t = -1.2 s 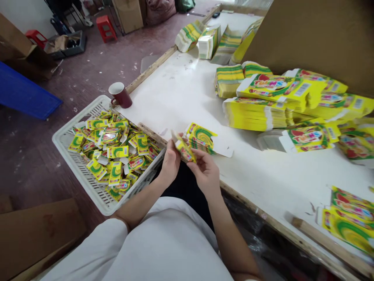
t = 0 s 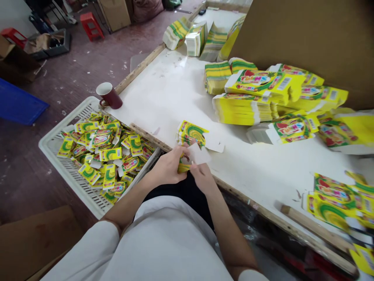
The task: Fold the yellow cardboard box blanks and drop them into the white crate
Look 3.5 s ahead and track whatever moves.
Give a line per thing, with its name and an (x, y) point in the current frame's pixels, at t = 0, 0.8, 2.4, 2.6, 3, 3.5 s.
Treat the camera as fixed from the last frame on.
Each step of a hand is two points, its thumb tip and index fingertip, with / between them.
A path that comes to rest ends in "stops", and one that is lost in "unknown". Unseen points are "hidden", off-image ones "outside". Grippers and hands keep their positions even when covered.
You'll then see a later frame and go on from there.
yellow cardboard box blank: (186, 164) (179, 152) (119, 140) hidden hidden hidden
yellow cardboard box blank: (194, 133) (194, 133) (195, 133) (196, 133) (162, 149) (179, 153)
left hand: (185, 172)/(190, 155) (174, 146)/(169, 138) (112, 134)/(109, 135) (118, 134)/(108, 130) (155, 141)/(174, 140) (167, 142)/(173, 143)
right hand: (187, 161)/(186, 141) (189, 163)/(182, 161) (198, 144)/(205, 130) (198, 146)/(202, 133) (167, 175)/(171, 152) (191, 157)/(184, 153)

